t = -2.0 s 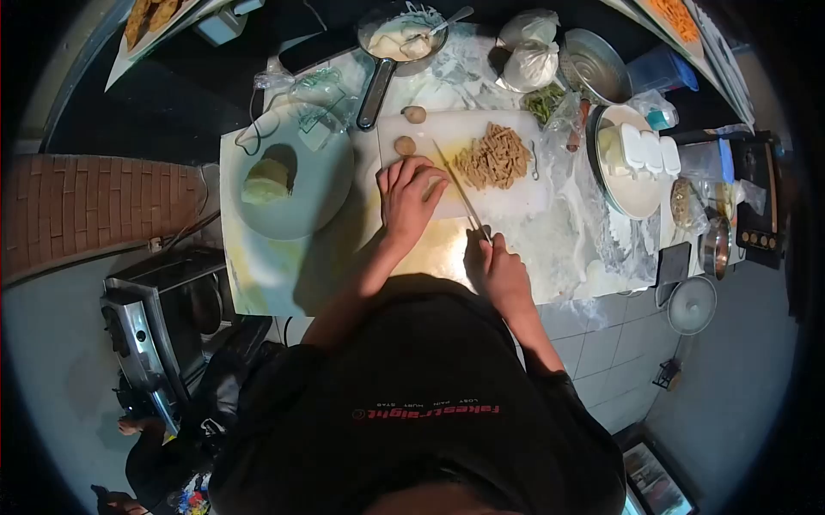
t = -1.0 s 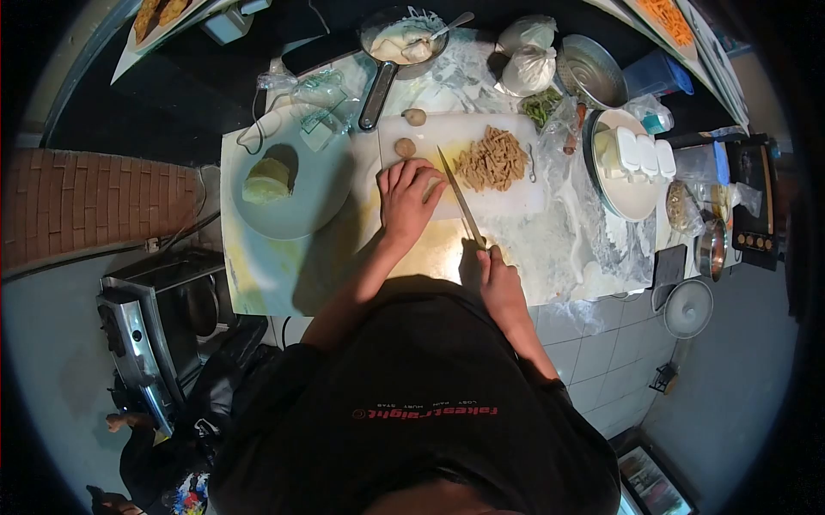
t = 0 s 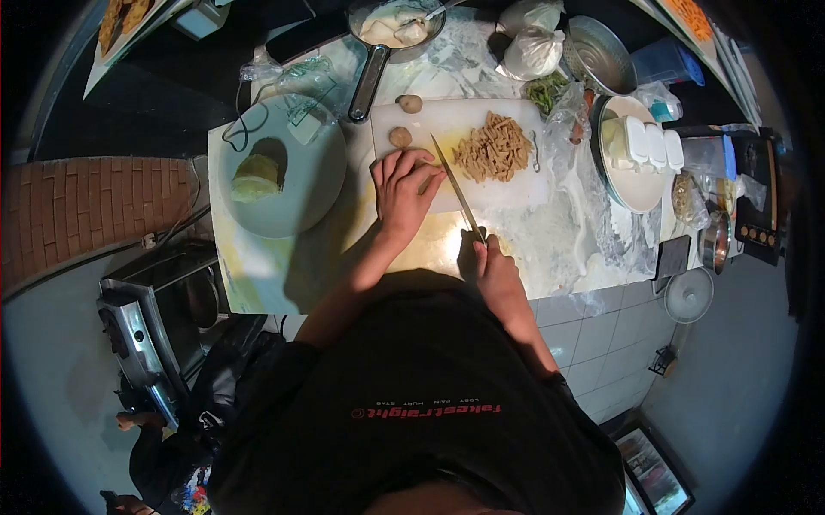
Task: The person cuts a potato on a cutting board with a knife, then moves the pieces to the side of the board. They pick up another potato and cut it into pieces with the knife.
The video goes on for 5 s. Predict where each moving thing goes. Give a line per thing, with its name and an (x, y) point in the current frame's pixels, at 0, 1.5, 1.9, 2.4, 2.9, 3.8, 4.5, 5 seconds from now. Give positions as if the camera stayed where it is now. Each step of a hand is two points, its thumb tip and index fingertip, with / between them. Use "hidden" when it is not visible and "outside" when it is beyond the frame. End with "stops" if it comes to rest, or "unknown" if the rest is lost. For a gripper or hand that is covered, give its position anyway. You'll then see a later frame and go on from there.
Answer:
long kitchen knife: (462, 198) (460, 197) (467, 195) (460, 195) (460, 197) (483, 193) (462, 208) (477, 209)
cut brown potato piece: (434, 169) (433, 168) (434, 168) (433, 168) (432, 168) (441, 165) (413, 188) (417, 174)
left hand: (442, 178)/(438, 174) (440, 177)/(437, 174) (441, 178)/(436, 173) (440, 177)/(436, 173) (440, 177)/(436, 174) (445, 170)/(444, 160) (416, 195)/(407, 179) (429, 182)/(426, 174)
right hand: (477, 243)/(486, 247) (478, 241)/(485, 246) (485, 239)/(499, 242) (480, 241)/(491, 244) (478, 240)/(486, 245) (495, 242)/(502, 241) (482, 253)/(484, 247) (492, 258)/(493, 255)

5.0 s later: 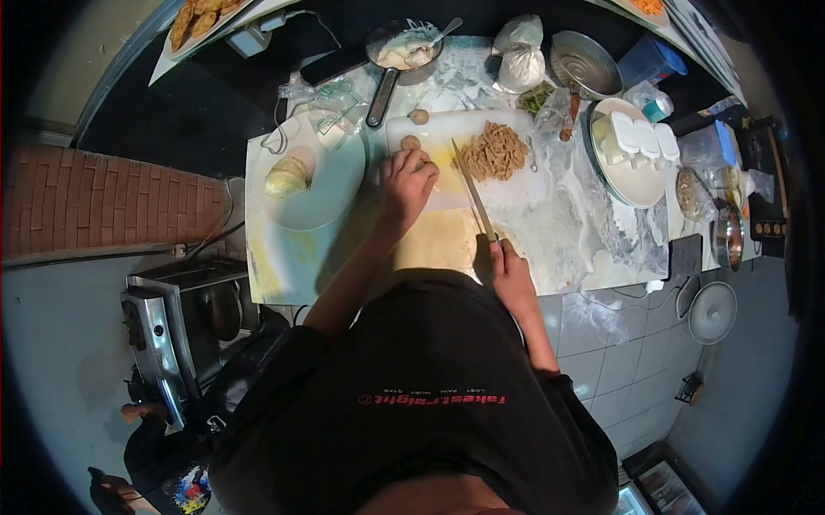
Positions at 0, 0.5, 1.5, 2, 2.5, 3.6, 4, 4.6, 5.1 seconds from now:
long kitchen knife: (478, 202) (552, 174) (515, 181) (498, 188) (468, 193) stops
left hand: (435, 181)/(432, 172) (393, 452)/(450, 451) (467, 512)/(499, 496) outside/(417, 509) (403, 240)/(391, 209) (423, 170)/(419, 164) (432, 179)/(424, 171) (432, 181)/(420, 170) (436, 182)/(435, 171)
right hand: (493, 245)/(496, 247) (554, 219)/(538, 236) (527, 218)/(516, 235) (509, 224)/(500, 243) (486, 230)/(486, 246) (482, 233)/(482, 239) (483, 235)/(482, 243) (482, 236)/(483, 242) (484, 238)/(489, 243)

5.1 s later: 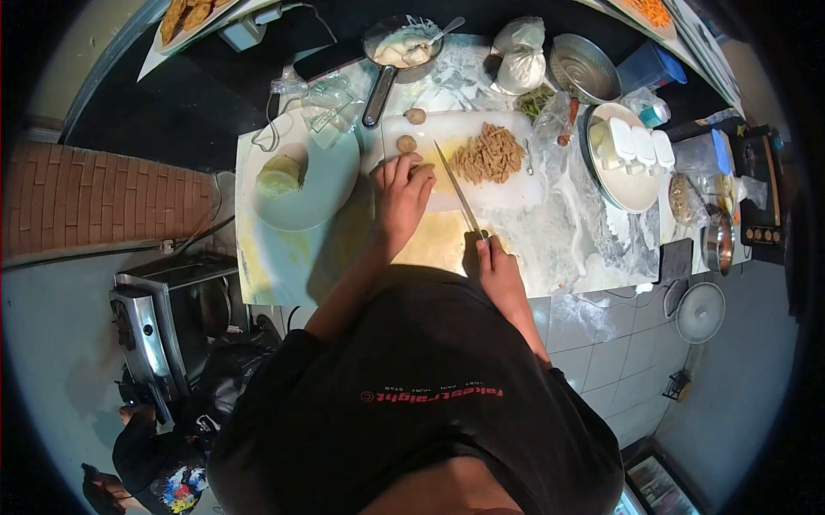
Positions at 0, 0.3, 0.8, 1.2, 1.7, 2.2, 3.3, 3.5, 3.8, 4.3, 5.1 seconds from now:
left hand: (433, 184)/(432, 173) (435, 182)/(431, 171) (431, 204)/(426, 193) (438, 191)/(434, 174) (438, 193)/(437, 179) (438, 193)/(437, 180) (440, 195)/(439, 179) (440, 194)/(438, 179) (440, 195)/(440, 180) (441, 195)/(438, 179) (431, 191)/(436, 178)

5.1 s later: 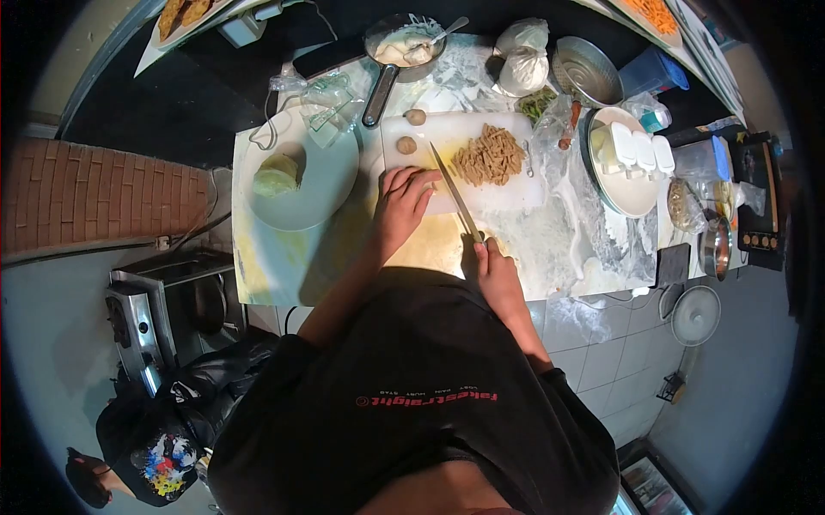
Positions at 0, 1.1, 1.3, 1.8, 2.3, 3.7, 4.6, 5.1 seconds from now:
left hand: (431, 192)/(436, 179) (424, 181)/(417, 176) (428, 184)/(426, 174) (431, 183)/(428, 178) (431, 183)/(429, 176) (431, 184)/(427, 171) (432, 182)/(430, 171) (434, 181)/(430, 162)

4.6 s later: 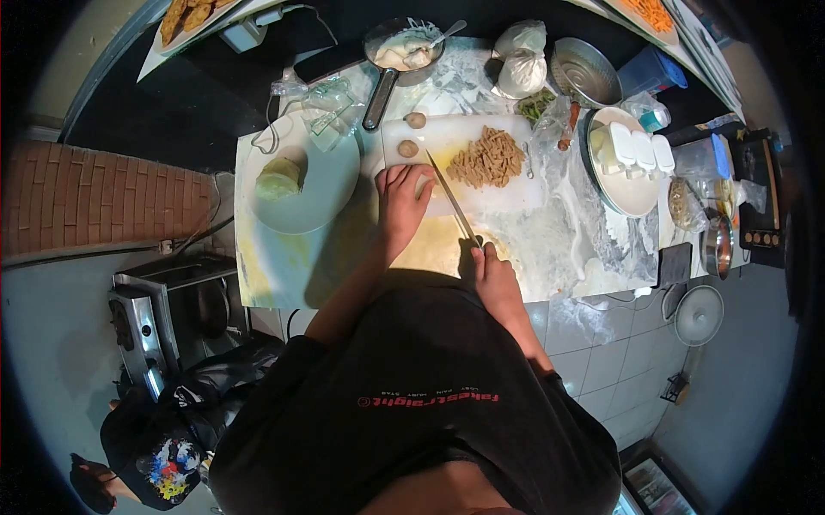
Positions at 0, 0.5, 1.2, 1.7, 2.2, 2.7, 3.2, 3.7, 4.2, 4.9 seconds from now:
cut brown potato piece: (427, 178) (428, 177) (428, 175) (429, 175) (429, 176) (430, 177) (430, 177) (412, 188) (415, 185) (434, 191)
left hand: (433, 184)/(430, 173) (435, 184)/(430, 165) (434, 185)/(430, 166) (434, 185)/(431, 167) (435, 185)/(431, 167) (436, 185)/(433, 167) (432, 183)/(433, 172) (417, 200)/(412, 182) (419, 193)/(415, 177) (434, 199)/(430, 186)

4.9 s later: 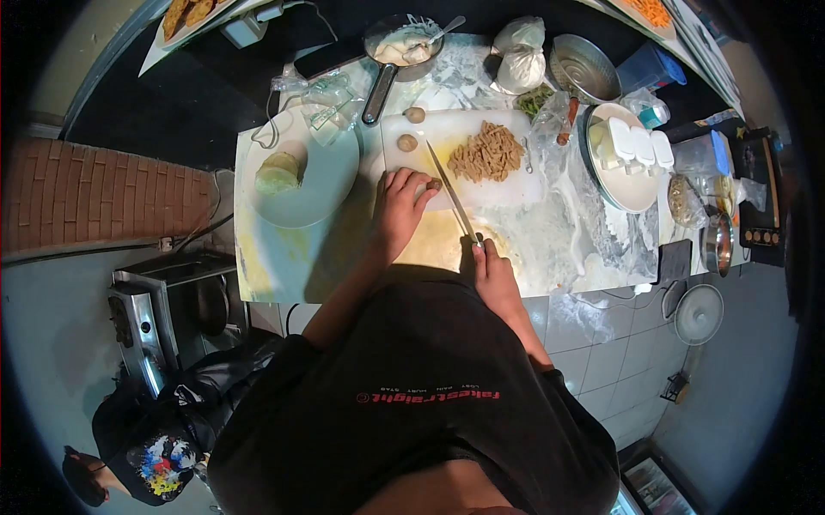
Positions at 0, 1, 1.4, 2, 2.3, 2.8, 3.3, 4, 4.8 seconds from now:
long kitchen knife: (458, 205) (445, 208) (446, 204) (449, 203) (448, 200) (449, 209) (457, 208) (484, 213) (472, 219)
cut brown potato piece: (433, 184) (433, 180) (432, 179) (431, 177) (432, 178) (428, 178) (405, 177) (433, 190) (445, 180)
left hand: (433, 192)/(429, 179) (429, 189)/(426, 179) (428, 188)/(425, 176) (427, 187)/(425, 177) (428, 186)/(425, 177) (429, 188)/(422, 173) (410, 186)/(401, 172) (434, 198)/(434, 183) (444, 187)/(441, 175)
right hand: (476, 248)/(479, 246) (462, 252)/(474, 253) (460, 253)/(474, 254) (459, 245)/(471, 246) (455, 233)/(463, 233) (463, 249)/(473, 247) (469, 248)/(479, 246) (492, 258)/(495, 261) (486, 260)/(488, 264)

